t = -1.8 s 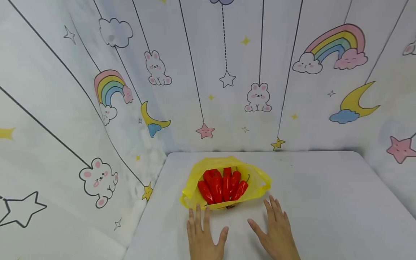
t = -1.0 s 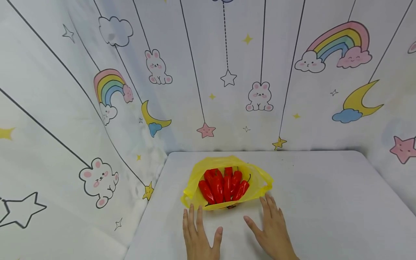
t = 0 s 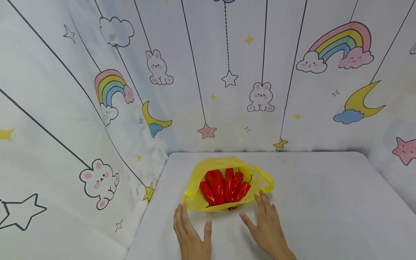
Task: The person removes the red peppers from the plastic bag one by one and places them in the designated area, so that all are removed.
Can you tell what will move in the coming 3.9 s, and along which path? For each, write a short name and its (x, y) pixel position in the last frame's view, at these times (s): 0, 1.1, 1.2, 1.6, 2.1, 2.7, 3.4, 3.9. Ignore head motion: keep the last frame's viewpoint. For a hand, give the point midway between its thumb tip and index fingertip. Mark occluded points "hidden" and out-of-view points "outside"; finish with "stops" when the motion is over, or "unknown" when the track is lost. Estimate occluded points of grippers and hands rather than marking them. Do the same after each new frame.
left hand: (198, 213) (188, 200) (188, 199) (189, 198) (189, 199) (190, 197) (194, 189) (197, 185)
right hand: (249, 205) (246, 200) (246, 200) (246, 198) (243, 194) (237, 192) (231, 192) (230, 192)

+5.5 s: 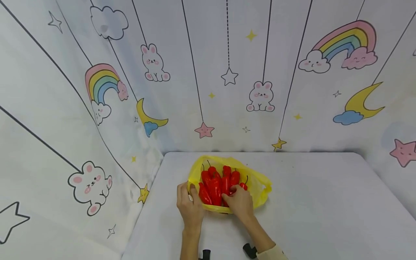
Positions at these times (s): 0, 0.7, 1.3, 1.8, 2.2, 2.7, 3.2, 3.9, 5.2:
red pepper: (226, 188) (227, 189) (230, 191) (232, 193) (235, 193) (241, 191) (248, 189) (259, 184) (275, 182)
right hand: (228, 193) (230, 192) (233, 195) (236, 197) (239, 197) (244, 195) (250, 192) (263, 187) (280, 184)

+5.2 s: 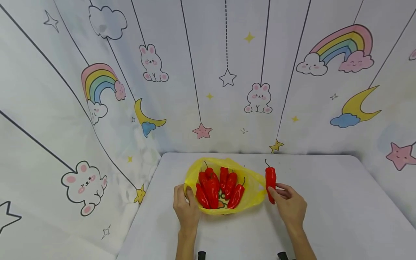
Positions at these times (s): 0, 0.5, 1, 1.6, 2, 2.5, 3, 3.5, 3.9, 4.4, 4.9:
red pepper: (271, 184) (280, 186) (285, 187) (294, 188) stops
right hand: (276, 186) (285, 187) (290, 188) (300, 190) (302, 191) (303, 192) (306, 190) (299, 185) (289, 182) (271, 185) (255, 190)

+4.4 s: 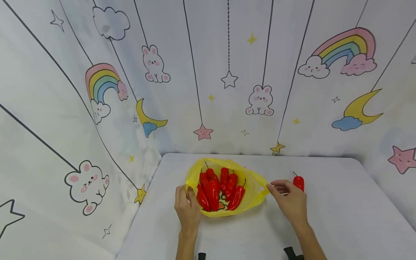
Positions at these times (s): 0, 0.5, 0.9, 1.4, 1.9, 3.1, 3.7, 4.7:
right hand: (272, 186) (256, 192) (249, 195) (243, 199) (241, 199) (237, 204) (237, 205) (236, 199)

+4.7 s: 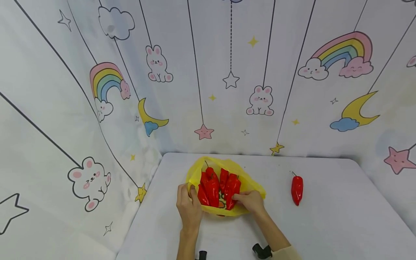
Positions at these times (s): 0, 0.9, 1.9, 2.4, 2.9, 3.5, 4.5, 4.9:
red pepper: (233, 194) (234, 200) (243, 207) (253, 206) (265, 202) (276, 196) (285, 190) (286, 189)
right hand: (236, 198) (238, 204) (246, 210) (256, 209) (268, 203) (281, 199) (291, 194) (292, 193)

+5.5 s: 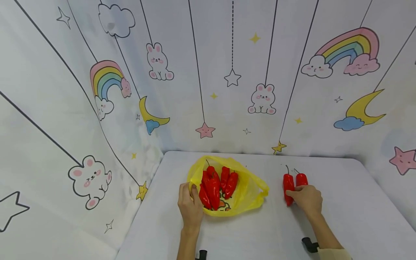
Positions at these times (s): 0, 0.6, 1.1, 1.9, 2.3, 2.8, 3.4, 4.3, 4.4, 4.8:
right hand: (295, 193) (297, 189) (301, 190) (293, 180) (283, 178) (266, 180) (245, 186) (226, 195) (225, 195) (223, 197)

